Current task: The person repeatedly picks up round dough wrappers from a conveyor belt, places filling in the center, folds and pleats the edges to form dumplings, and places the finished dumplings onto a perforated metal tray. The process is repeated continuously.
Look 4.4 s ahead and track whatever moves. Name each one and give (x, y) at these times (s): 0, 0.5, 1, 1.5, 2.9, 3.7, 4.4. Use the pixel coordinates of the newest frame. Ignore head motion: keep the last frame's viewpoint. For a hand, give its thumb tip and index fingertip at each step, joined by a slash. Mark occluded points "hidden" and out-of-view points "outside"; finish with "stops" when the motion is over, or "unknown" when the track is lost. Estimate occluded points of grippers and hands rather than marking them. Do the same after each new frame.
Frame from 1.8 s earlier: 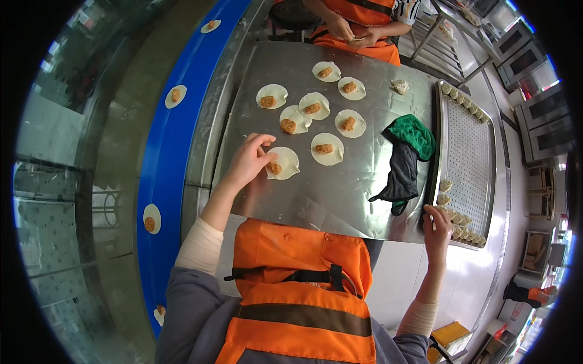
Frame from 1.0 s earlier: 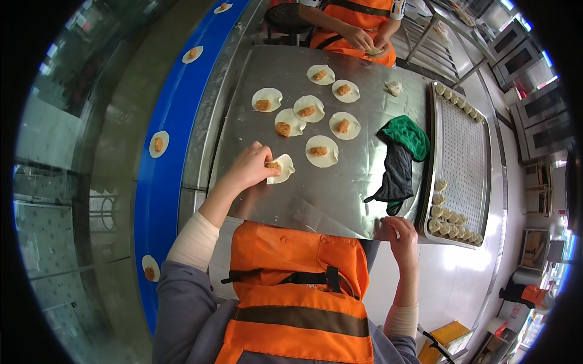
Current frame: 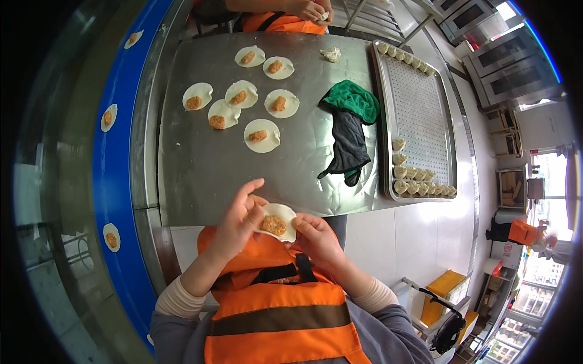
dough wrapper with filling (dumpling): (277, 223) (282, 227) (281, 223) (285, 237) stops
left hand: (260, 207)/(270, 194) (267, 219)/(283, 213) (266, 221)/(286, 215) (282, 240)/(289, 227) (284, 234)/(286, 226) (285, 236)/(288, 226) (280, 237)/(286, 226)
right hand: (296, 219)/(283, 222) (296, 223)/(288, 222) (295, 225)/(286, 222) (294, 223)/(290, 220) (291, 231)/(293, 225) (292, 232)/(290, 226) (288, 236)/(287, 232)

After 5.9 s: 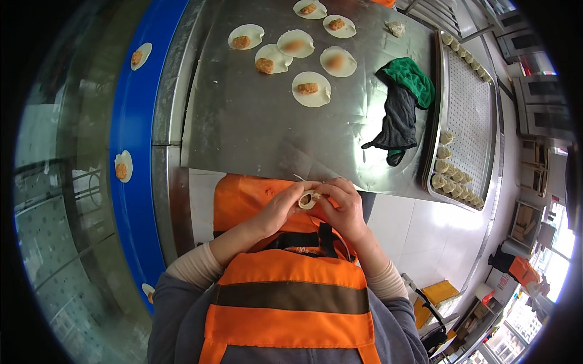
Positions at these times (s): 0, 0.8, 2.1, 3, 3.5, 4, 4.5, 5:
dough wrapper with filling (dumpling): (309, 199) (302, 199) (306, 197) (469, 181) (467, 181) (464, 179) hidden hidden
left hand: (303, 186)/(317, 186) (300, 178)/(309, 188) (306, 185)/(308, 194) (289, 148)/(309, 148) (262, 111)/(272, 109) (304, 93)/(300, 80) (315, 87)/(309, 69) (132, 249)/(120, 249)
right hand: (318, 198)/(317, 190) (314, 202)/(314, 196) (319, 209)/(313, 199) (461, 181)/(473, 173) (464, 181)/(468, 174) (470, 184)/(478, 173) (450, 180)/(455, 168) (373, 146)/(367, 138)

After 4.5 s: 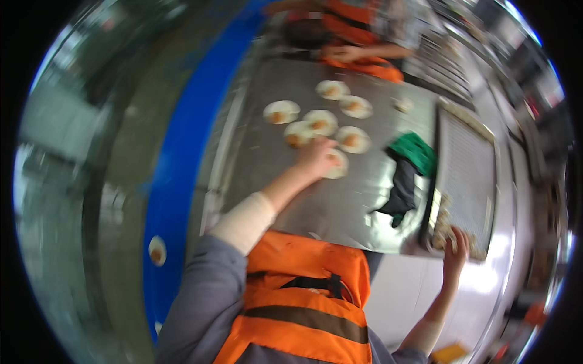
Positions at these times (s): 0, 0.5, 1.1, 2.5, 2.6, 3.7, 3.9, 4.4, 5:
dough wrapper with filling (dumpling): (157, 251) (157, 251) (156, 301) (314, 256) (313, 256) (313, 255) (313, 257) (314, 256) (319, 255)
left hand: (337, 163)/(333, 147) (154, 265)/(142, 261) (157, 302)/(156, 303) (319, 258)/(320, 251) (318, 256)/(319, 250) (317, 261)/(322, 255) (319, 262)/(324, 250) (317, 261)/(322, 253) (317, 256)/(326, 246)
right hand: (449, 240)/(453, 229) (380, 213)/(375, 206) (355, 218)/(353, 213) (327, 255)/(325, 254) (324, 255)/(324, 253) (323, 258)/(325, 253) (321, 260)/(322, 255) (323, 259)/(323, 254) (326, 255)/(327, 250)

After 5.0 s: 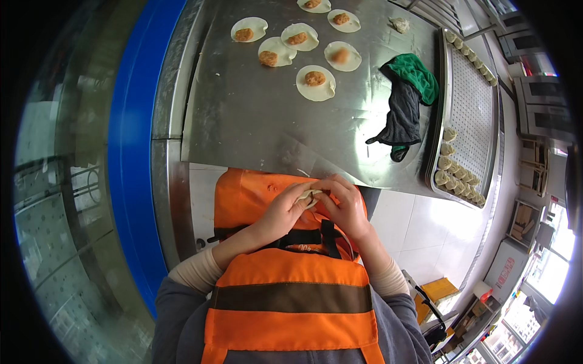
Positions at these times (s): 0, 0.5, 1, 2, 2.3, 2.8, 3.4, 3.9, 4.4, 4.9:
dough wrapper with filling (dumpling): (310, 197) (311, 198) (308, 200) (316, 198) (315, 194) (315, 194) (314, 194) (318, 194) (344, 192) (479, 187)
left hand: (307, 198)/(316, 183) (309, 197)/(321, 183) (305, 180)/(321, 187) (313, 177)/(321, 191) (312, 177)/(318, 189) (319, 176)/(319, 184) (321, 184)/(319, 188) (317, 176)/(315, 191) (337, 166)/(353, 163) (303, 154)/(315, 160)
right hand: (318, 196)/(319, 190) (322, 199)/(323, 192) (320, 197)/(322, 191) (323, 198)/(327, 195) (325, 198)/(326, 192) (322, 203)/(325, 197) (323, 204)/(326, 198) (326, 213)/(322, 203) (342, 203)/(349, 182) (476, 188)/(482, 182)

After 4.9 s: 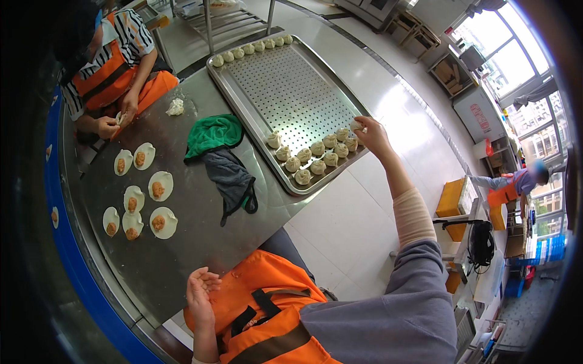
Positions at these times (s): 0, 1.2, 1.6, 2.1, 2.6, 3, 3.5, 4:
dough wrapper with filling (dumpling): (55, 217) (55, 217) (70, 300) (80, 331) (98, 357) outside outside (182, 313)
left hand: (190, 278)/(206, 270) (92, 267)/(88, 264) (83, 278)/(81, 285) (98, 298)/(93, 300) (116, 320)/(114, 323) (130, 340)/(125, 340) (152, 360)/(148, 363) (191, 302)/(201, 295)
right hand: (355, 130)/(355, 119) (331, 181)/(324, 172) (296, 188)/(289, 186) (275, 198)/(270, 198) (275, 203)/(267, 200) (269, 203)/(265, 198) (259, 211)/(254, 211) (213, 280)/(206, 274)

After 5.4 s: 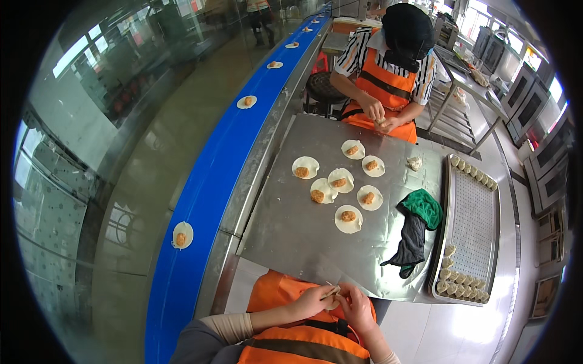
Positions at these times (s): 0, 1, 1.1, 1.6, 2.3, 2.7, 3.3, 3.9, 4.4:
left hand: (335, 297)/(338, 294) (334, 299)/(339, 294) (333, 300)/(338, 295) (336, 299)/(342, 290) (332, 299)/(341, 289) (332, 297)/(343, 289) (333, 298)/(342, 291) (334, 281)/(337, 291) (337, 280)/(339, 292)

